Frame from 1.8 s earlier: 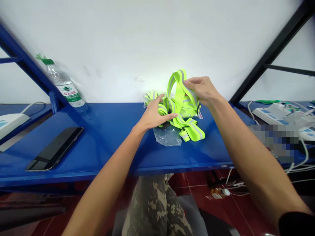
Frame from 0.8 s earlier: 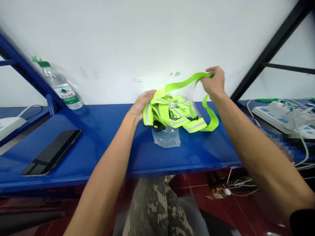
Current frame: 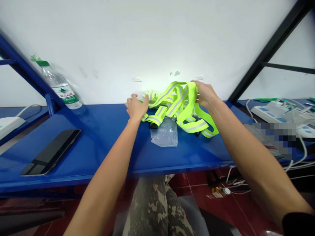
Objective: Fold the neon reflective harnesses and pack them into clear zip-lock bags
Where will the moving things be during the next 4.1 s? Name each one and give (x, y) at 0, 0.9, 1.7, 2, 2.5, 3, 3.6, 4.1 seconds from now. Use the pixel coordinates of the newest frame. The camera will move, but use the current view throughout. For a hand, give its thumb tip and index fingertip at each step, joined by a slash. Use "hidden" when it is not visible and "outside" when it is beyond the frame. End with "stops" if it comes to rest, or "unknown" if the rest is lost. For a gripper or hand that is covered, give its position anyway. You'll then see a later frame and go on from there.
neon yellow reflective harness: (180, 108) (173, 108) (172, 112) (177, 113) (177, 113) (171, 110) (177, 115) (171, 115)
left hand: (149, 95)/(142, 97) (160, 95)/(162, 98) (156, 95)/(156, 102) (167, 103)/(166, 100) (168, 91)/(162, 93) (153, 81)/(153, 86) (174, 113)/(167, 101) (172, 103)/(161, 94)

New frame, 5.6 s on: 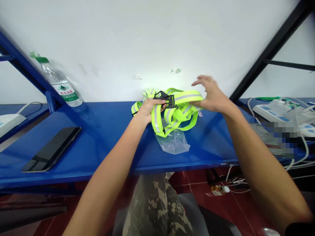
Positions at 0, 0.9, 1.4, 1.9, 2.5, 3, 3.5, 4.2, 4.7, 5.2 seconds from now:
neon yellow reflective harness: (173, 110) (169, 110) (171, 112) (173, 111) (171, 110) (182, 103) (174, 120) (176, 93) (188, 74) (173, 106)
left hand: (166, 103)/(163, 98) (165, 99)/(164, 104) (167, 101)/(164, 99) (169, 102)/(168, 100) (166, 113)/(164, 99) (146, 93)/(143, 87) (152, 100)/(157, 96) (156, 100)/(150, 88) (158, 101)/(158, 100) (141, 92)/(140, 99)
right hand: (189, 98)/(191, 87) (184, 106)/(181, 111) (185, 112)/(181, 114) (183, 114)/(179, 116) (194, 110)/(185, 103) (209, 79)/(213, 79) (174, 108)/(169, 97) (187, 58)/(186, 65) unknown

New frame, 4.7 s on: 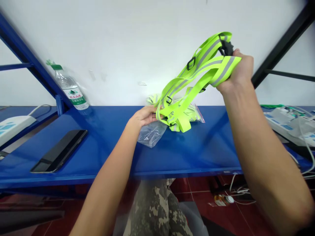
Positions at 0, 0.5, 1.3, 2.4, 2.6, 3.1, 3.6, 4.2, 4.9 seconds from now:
neon yellow reflective harness: (192, 82) (177, 112) (175, 122) (178, 110) (179, 111) (179, 111) (172, 117) (168, 127) (173, 130)
left hand: (162, 107)/(162, 106) (146, 98)/(146, 104) (193, 113)/(187, 100) unknown

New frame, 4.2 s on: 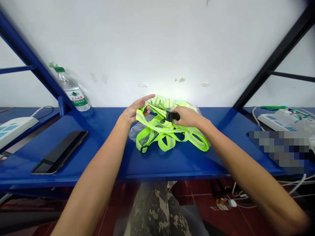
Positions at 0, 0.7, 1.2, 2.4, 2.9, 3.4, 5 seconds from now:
neon yellow reflective harness: (168, 128) (173, 132) (178, 117) (183, 115) (183, 114) (178, 107) (187, 106)
left hand: (147, 96)/(154, 96) (170, 116)/(171, 110) (136, 90)/(132, 86) (178, 95)/(176, 70) (177, 99)/(178, 91) (168, 73)/(169, 77) (160, 85)/(162, 85)
right hand: (174, 122)/(171, 117) (176, 119)/(169, 112) (243, 77)/(250, 68) (178, 96)/(181, 92) (197, 39)/(193, 45) unknown

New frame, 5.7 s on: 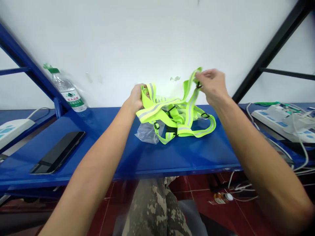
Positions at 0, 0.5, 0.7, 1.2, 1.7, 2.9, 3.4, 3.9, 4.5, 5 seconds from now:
neon yellow reflective harness: (175, 113) (170, 121) (171, 126) (179, 121) (175, 124) (173, 123) (179, 122) (189, 124) (167, 129) (173, 121)
right hand: (198, 73)/(202, 74) (174, 134)/(169, 124) (178, 126)/(176, 128) (180, 103)/(178, 105) (176, 126)/(175, 123) (178, 97)/(180, 91) (200, 86)/(196, 80) (206, 91)/(205, 90) (159, 115)/(157, 109) (176, 89)/(180, 90)

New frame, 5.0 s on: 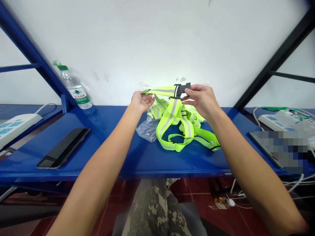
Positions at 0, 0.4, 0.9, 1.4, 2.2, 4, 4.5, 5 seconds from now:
neon yellow reflective harness: (178, 121) (176, 127) (174, 133) (182, 135) (184, 135) (180, 130) (182, 108) (175, 86)
left hand: (148, 89)/(149, 89) (173, 93)/(171, 88) (176, 111)/(178, 113) (173, 119)/(172, 116) (170, 115)/(170, 115) (158, 114)/(148, 110) (148, 89)/(135, 88) (158, 30)/(147, 27)
right hand: (183, 90)/(187, 91) (173, 97)/(176, 97) (188, 136)/(179, 134) (194, 135)/(184, 131) (185, 108)/(183, 104) (198, 111)/(208, 115) (217, 93)/(237, 94) (225, 81)/(229, 85)

